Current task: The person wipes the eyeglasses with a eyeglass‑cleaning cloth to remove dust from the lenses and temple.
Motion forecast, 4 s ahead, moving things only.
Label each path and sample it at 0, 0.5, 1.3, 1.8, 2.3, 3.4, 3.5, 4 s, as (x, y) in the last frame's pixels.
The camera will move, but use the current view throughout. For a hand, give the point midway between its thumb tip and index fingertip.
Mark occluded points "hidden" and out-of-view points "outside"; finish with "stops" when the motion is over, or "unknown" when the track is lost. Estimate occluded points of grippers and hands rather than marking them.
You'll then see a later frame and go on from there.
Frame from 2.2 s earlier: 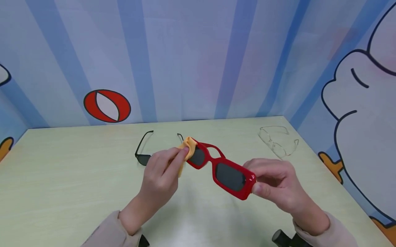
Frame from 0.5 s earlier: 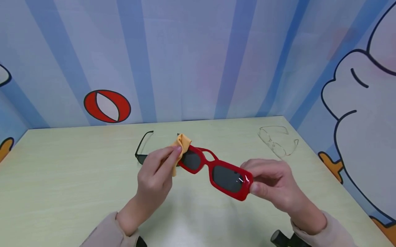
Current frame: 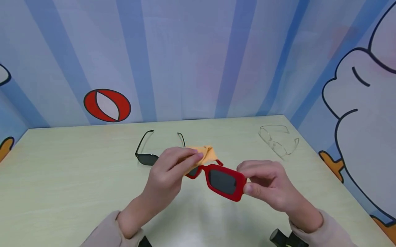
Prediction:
red sunglasses: (209, 173) (209, 173) (208, 178) (209, 173) (212, 167) (209, 162) (205, 165) (210, 166)
orange cleaning cloth: (203, 155) (210, 161) (199, 179) (204, 172) (210, 170) (232, 167) (231, 166) (235, 173)
left hand: (199, 158) (206, 165) (203, 172) (202, 167) (207, 169) (228, 173) (230, 173) (230, 177)
right hand: (232, 178) (234, 177) (235, 182) (236, 146) (240, 145) (242, 154) stops

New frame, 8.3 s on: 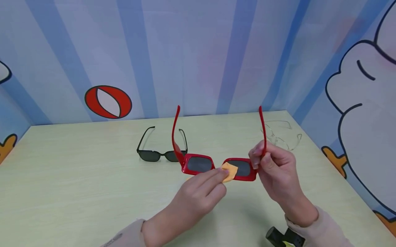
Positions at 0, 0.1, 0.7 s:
orange cleaning cloth: (228, 172) (227, 171) (208, 164)
left hand: (219, 185) (217, 184) (205, 175)

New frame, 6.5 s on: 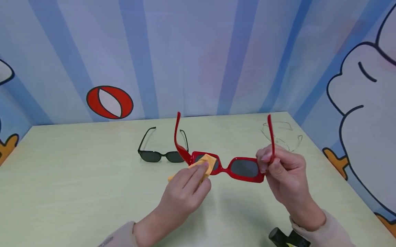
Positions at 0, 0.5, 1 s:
left hand: (206, 177) (210, 168) (205, 167)
right hand: (261, 159) (254, 164) (253, 159)

